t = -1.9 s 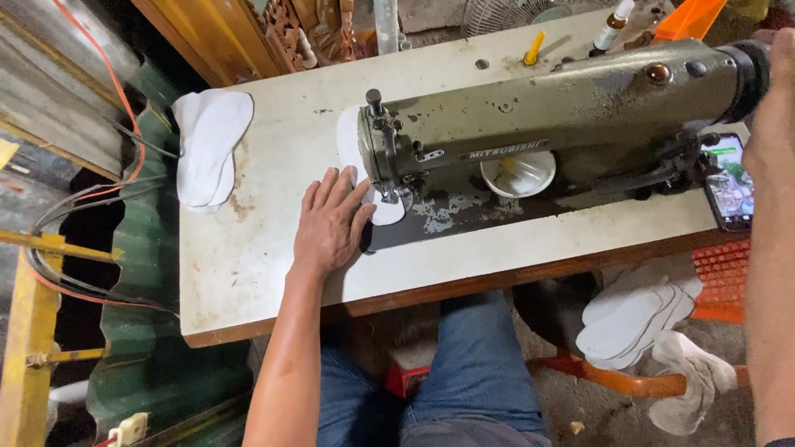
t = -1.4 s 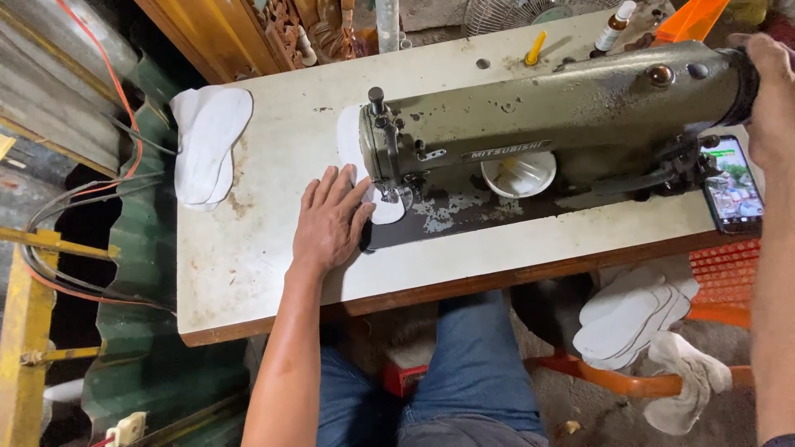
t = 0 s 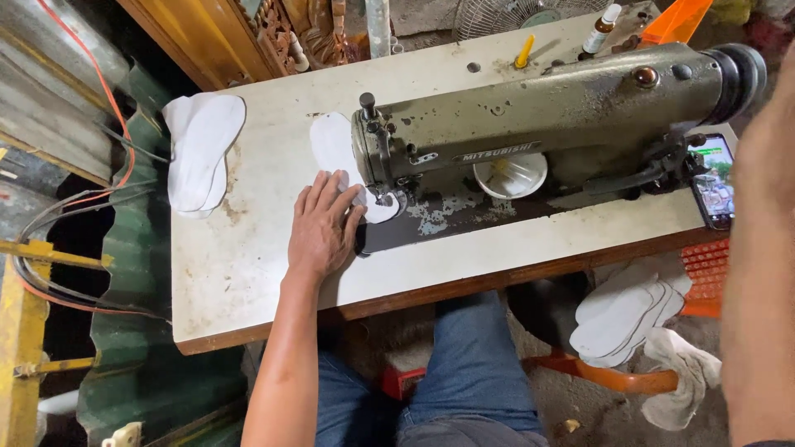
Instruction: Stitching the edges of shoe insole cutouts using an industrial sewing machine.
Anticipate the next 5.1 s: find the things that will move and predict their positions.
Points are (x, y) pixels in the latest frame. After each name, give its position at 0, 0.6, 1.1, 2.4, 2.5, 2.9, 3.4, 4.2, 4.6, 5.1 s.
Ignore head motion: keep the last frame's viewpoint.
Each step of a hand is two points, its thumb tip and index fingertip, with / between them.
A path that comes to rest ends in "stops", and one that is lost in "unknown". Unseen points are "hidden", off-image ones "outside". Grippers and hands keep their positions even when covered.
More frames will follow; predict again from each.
white insole cutout: (344, 168) (338, 180) (337, 206) (383, 247) (386, 246) (400, 245) (399, 241) (389, 237) (386, 232) (386, 225)
left hand: (360, 209)/(357, 187) (369, 223)/(358, 200) (368, 234)/(354, 218) (398, 309)/(381, 277) (404, 314)/(387, 285) (422, 324)/(414, 296) (409, 317)/(411, 294) (391, 311)/(387, 284) (367, 294)/(374, 274) (367, 282)/(382, 251)
right hand: outside/(778, 39) (432, 242)/(431, 223) stops

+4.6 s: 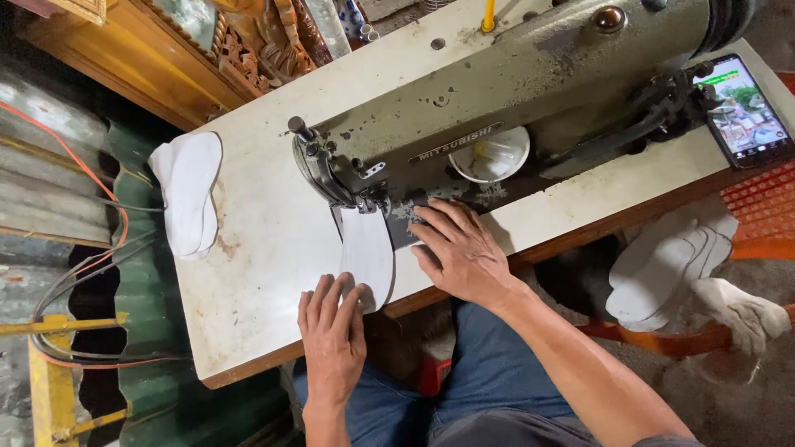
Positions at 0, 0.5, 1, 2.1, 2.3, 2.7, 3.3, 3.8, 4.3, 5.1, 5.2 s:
white insole cutout: (366, 242) (364, 236) (369, 231) (365, 225) (368, 223) (360, 222) (353, 221) (346, 217) (338, 201) (327, 191) (327, 192)
left hand: (358, 309)/(362, 287) (355, 297)/(365, 264) (365, 289)/(357, 248) (368, 273)/(358, 239) (371, 269)/(359, 228) (366, 257)/(347, 229) (357, 256)/(347, 232) (354, 256)/(346, 234) (341, 231)/(341, 209) (340, 224)/(337, 200) (341, 223)/(335, 200)
right hand: (415, 248)/(411, 224) (416, 247)/(412, 224) (419, 245)/(417, 222) (474, 392)/(463, 379) (450, 365)/(437, 346) (399, 255)/(396, 227) (386, 254)/(386, 221) (385, 254)/(383, 224) stops

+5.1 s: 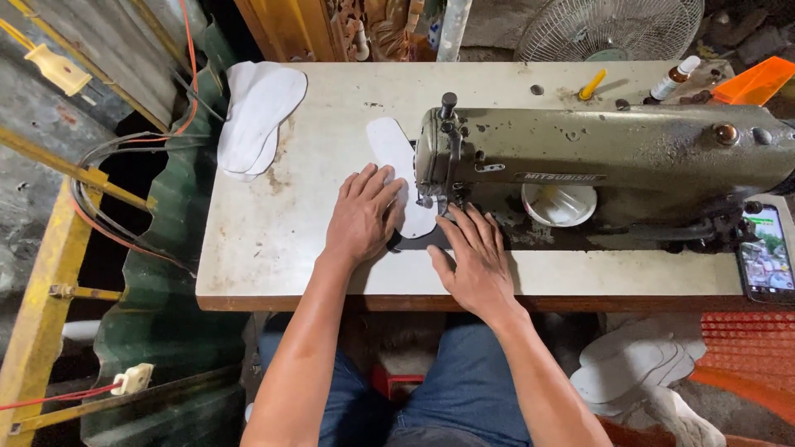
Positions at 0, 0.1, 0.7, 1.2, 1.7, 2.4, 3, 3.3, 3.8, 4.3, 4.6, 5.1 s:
white insole cutout: (397, 171) (398, 172) (390, 181) (384, 200) (408, 225) (440, 238) (428, 237) (426, 235) (431, 228) (431, 223) (428, 223) (426, 215)
left hand: (397, 206)/(401, 183) (399, 205)/(399, 183) (398, 205)/(387, 188) (393, 222)/(380, 204) (416, 264)/(402, 247) (453, 316)/(443, 283) (432, 312)/(422, 278) (428, 310)/(420, 275) (427, 299)/(427, 270) (436, 287)/(423, 256) (433, 283)/(422, 255) (423, 276)/(420, 242)
right hand: (430, 249)/(440, 220) (430, 249)/(440, 220) (432, 249)/(443, 218) (435, 250)/(445, 218) (439, 250)/(450, 219) (474, 244)/(474, 224) (565, 349)/(574, 331) (579, 380)/(577, 355) (592, 407)/(584, 355) (594, 382)/(587, 365) (598, 381)/(590, 365) (594, 361)/(590, 346)

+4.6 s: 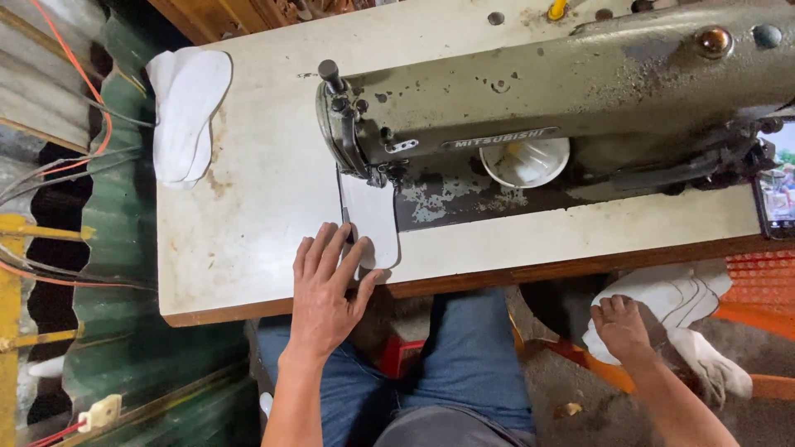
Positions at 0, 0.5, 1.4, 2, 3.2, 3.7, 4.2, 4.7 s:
white insole cutout: (369, 205) (363, 197) (347, 184) (347, 178) (349, 161) (351, 169) (344, 156) (338, 144)
white insole cutout: (638, 304) (611, 312) (436, 266) (439, 267) (404, 314) (398, 303) (395, 298) (391, 293)
left hand: (383, 270)/(368, 242) (371, 264)/(362, 229) (366, 253)/(354, 214) (362, 246)/(352, 211) (363, 229)/(353, 198) (350, 231)/(359, 211) (359, 233)/(359, 206) (361, 233)/(363, 207)
right hand: (608, 327)/(599, 311) (590, 316)/(585, 301) (435, 240)/(425, 222) (468, 293)/(423, 259) (407, 285)/(377, 278) (435, 284)/(382, 254) (409, 283)/(378, 257) (407, 282)/(376, 253)

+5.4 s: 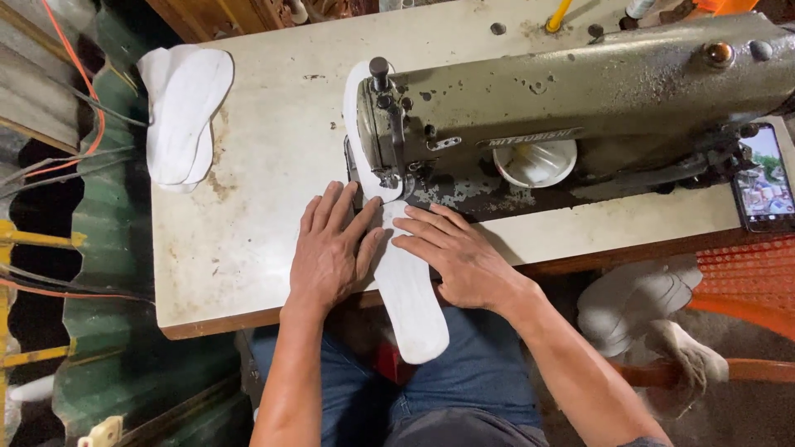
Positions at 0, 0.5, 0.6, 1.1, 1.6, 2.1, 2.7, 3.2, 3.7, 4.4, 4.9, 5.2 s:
white insole cutout: (355, 134) (355, 127) (354, 125) (353, 118) (350, 114) (339, 115) (311, 113) (167, 126) stops
white insole cutout: (406, 283) (406, 278) (404, 274) (403, 267) (399, 260) (396, 254) (398, 247) (396, 241) (397, 238) (394, 232) (391, 228) (393, 224)
left hand: (380, 231)/(378, 203) (385, 231)/(381, 202) (385, 231)/(382, 200) (380, 230)/(379, 202) (360, 210)/(368, 190) (344, 171)/(326, 169) (268, 164)/(273, 169) (214, 179)/(201, 166) (386, 235)/(371, 204) (378, 229)/(367, 200) (383, 234)/(371, 201) (388, 240)/(370, 203)
right hand: (445, 270)/(395, 243) (448, 262)/(396, 238) (448, 261)/(396, 235) (445, 256)/(395, 229) (425, 243)/(403, 229) (428, 236)/(406, 226) (419, 233)/(408, 222) (417, 231)/(412, 214) (418, 235)/(407, 219) stops

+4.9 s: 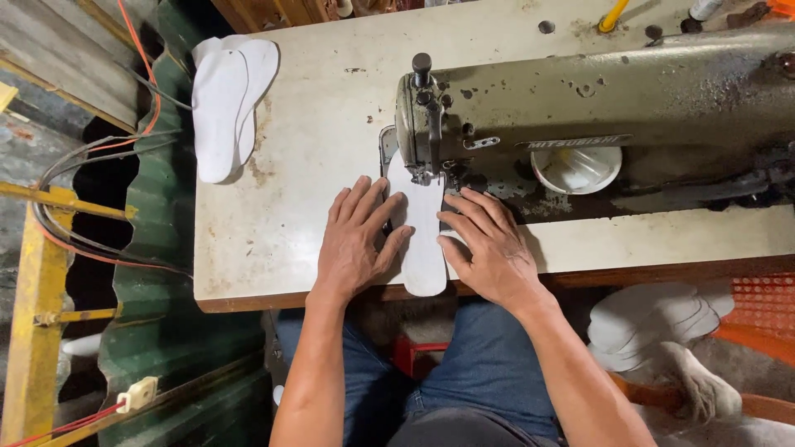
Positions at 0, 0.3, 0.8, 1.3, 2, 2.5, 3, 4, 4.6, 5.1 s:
white insole cutout: (420, 223) (422, 220) (419, 214) (419, 210) (421, 203) (418, 197) (417, 193) (414, 185) (413, 181) (407, 176)
left hand: (411, 229)/(402, 196) (416, 236)/(401, 198) (424, 244)/(404, 196) (424, 247)/(405, 196) (426, 247)/(406, 194) (411, 229)/(401, 192) (431, 256)/(404, 193) (424, 240)/(399, 193) (401, 180)/(397, 155) (399, 184)/(399, 158)

